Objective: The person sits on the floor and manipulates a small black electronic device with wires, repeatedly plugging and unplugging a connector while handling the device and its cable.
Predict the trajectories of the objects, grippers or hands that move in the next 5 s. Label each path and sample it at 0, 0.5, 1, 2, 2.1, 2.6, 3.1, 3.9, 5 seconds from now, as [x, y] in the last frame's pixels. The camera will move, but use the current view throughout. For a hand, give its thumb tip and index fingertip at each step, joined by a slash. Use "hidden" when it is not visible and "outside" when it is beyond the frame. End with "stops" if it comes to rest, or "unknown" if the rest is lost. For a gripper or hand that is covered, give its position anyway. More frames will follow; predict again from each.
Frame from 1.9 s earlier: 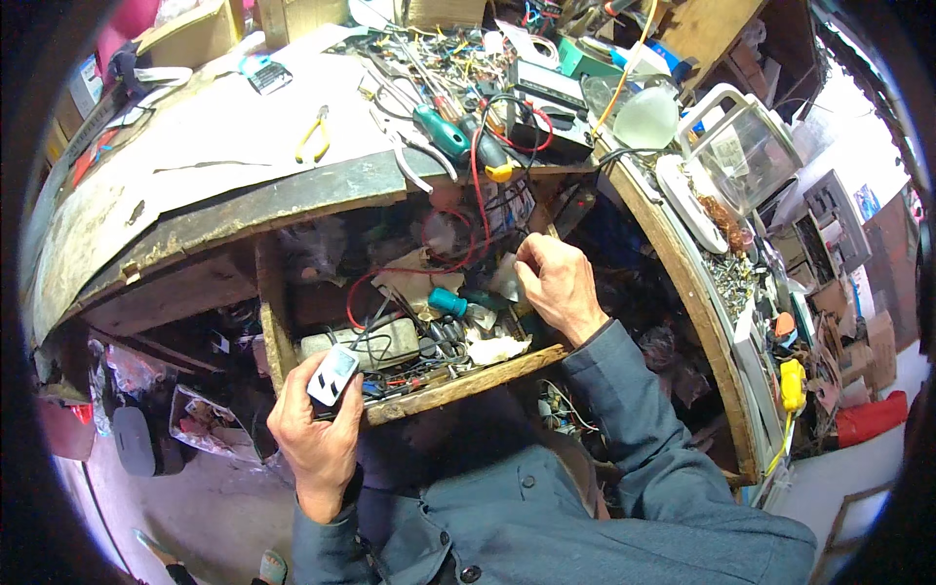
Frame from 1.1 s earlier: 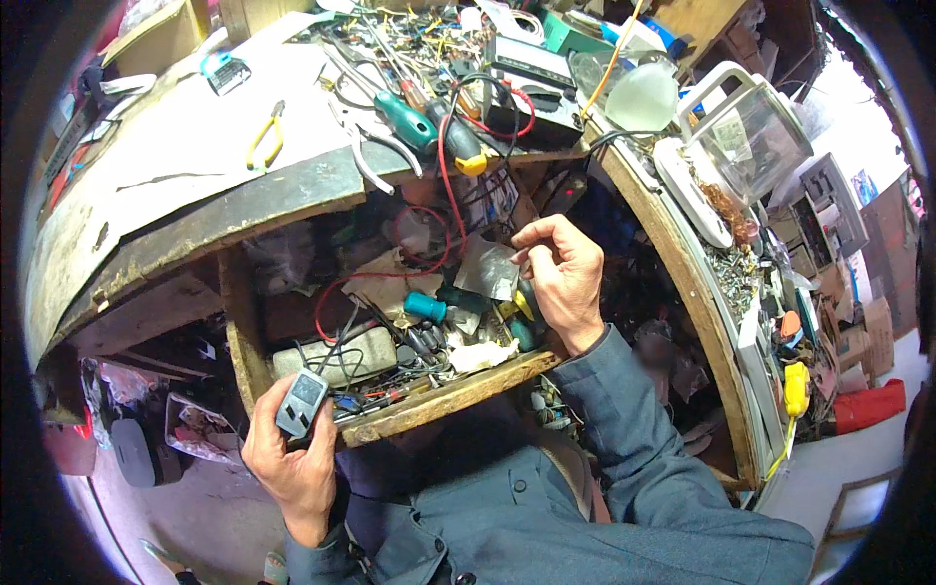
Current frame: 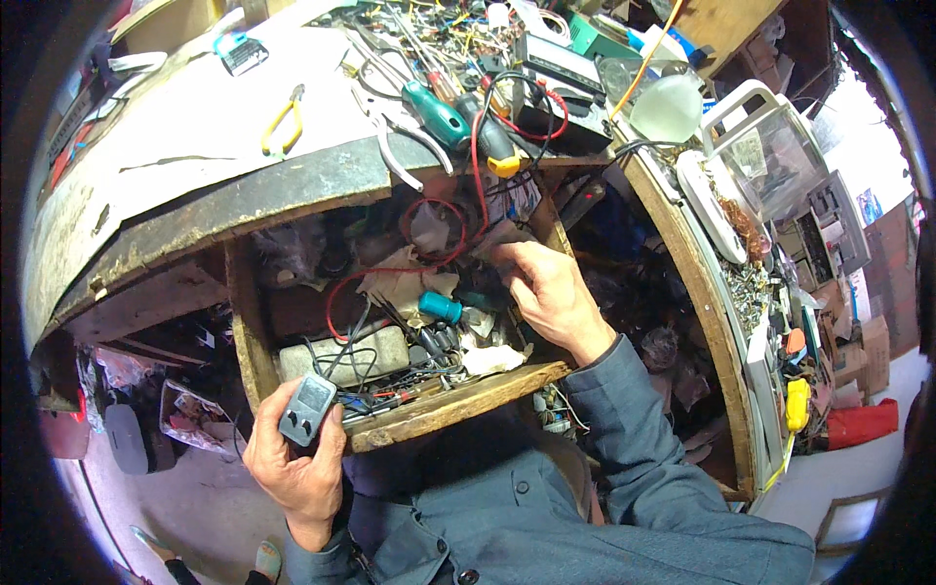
black power adapter with cable: [307, 409] [309, 407] [310, 405] [317, 396] [319, 391] [319, 389] [330, 392] [343, 398] [350, 408]
small clear plastic bag: [500, 243] [500, 264] [500, 264] [525, 252] [525, 235] [528, 243] [524, 258] stops
small thin screwdriver: hidden hidden hidden hidden hidden hidden hidden [455, 340] [388, 415]
left hand: [328, 407]/[300, 383] [332, 408]/[303, 382] [333, 403]/[305, 378] [337, 396]/[309, 373] [340, 396]/[313, 373] [342, 394]/[317, 372] [349, 396]/[325, 374] [362, 404]/[336, 380] [363, 421]/[347, 385]
right hand: [517, 276]/[500, 253] [494, 306]/[480, 291] [488, 313]/[476, 296] [509, 285]/[501, 257] [506, 270]/[501, 247] [518, 280]/[521, 269] [515, 297]/[518, 284] [469, 363]/[466, 334] [437, 422]/[403, 406]

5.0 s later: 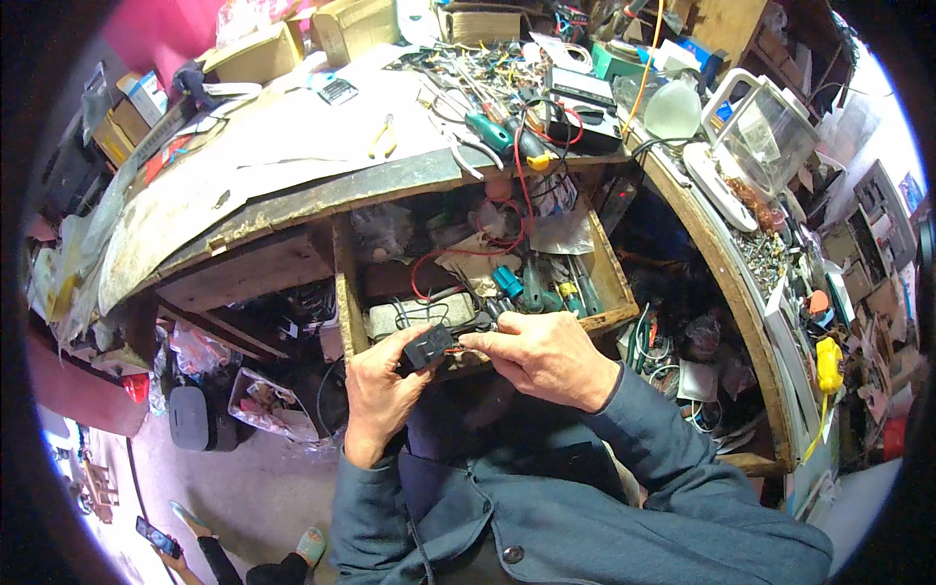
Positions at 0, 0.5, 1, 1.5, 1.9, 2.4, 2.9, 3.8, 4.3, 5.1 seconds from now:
black power adapter with cable: [427, 347] [414, 338] [402, 336] [392, 334] [365, 328] [356, 325] [354, 326] [379, 327] [384, 330] [387, 324]
small thin screwdriver: [458, 347] [473, 292] [473, 284] [475, 286] [473, 286] [475, 285] [474, 285] [451, 328] [421, 349] [418, 340]
left hand: [436, 359]/[427, 327] [429, 348]/[410, 320] [420, 348]/[395, 323] [416, 345]/[391, 315] [385, 342]/[370, 316] [366, 343]/[367, 311] [383, 341]/[362, 303] [407, 344]/[370, 295] [412, 345]/[375, 299] [410, 336]/[392, 311]
right hand: [497, 358]/[471, 339] [497, 321]/[493, 307] [493, 310]/[501, 310] [491, 313]/[498, 310] [487, 314]/[492, 312] [489, 316]/[492, 313] [488, 316]/[496, 317] [492, 353]/[478, 331] [448, 362]/[426, 337] [447, 355]/[429, 330]

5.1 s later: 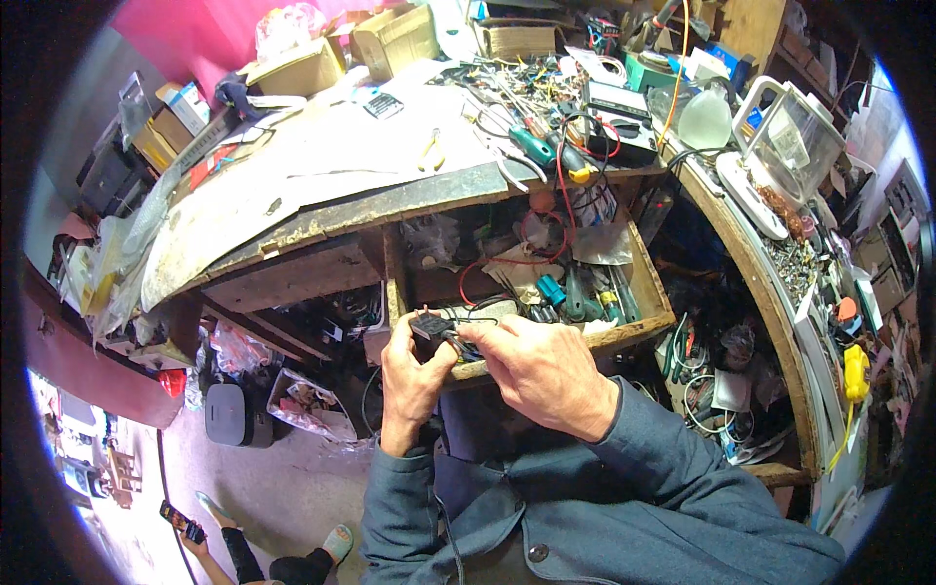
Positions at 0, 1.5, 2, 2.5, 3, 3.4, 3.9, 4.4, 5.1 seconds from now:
black power adapter with cable: [431, 329] [447, 324] [450, 329] [451, 329] [449, 329] [444, 327] [452, 321] stops
metal scissors with dark loop handles: [490, 117] [490, 117] [490, 117] [490, 117] [490, 117] [486, 100] [502, 56] [519, 44] hidden
left hand: [454, 341]/[436, 316] [470, 343]/[436, 300] [474, 343]/[440, 310] [474, 345]/[439, 310] [473, 343]/[437, 308] [467, 341]/[433, 308] [477, 328]/[449, 312] [488, 327]/[459, 325] [481, 330]/[441, 313]
right hand: [489, 358]/[473, 334] [511, 113]/[514, 116] [510, 106]/[518, 98] [534, 81]/[536, 77] [510, 102]/[512, 97] [505, 109]/[512, 96] [511, 55]/[508, 66] [516, 47]/[517, 53] [522, 97]/[527, 88]

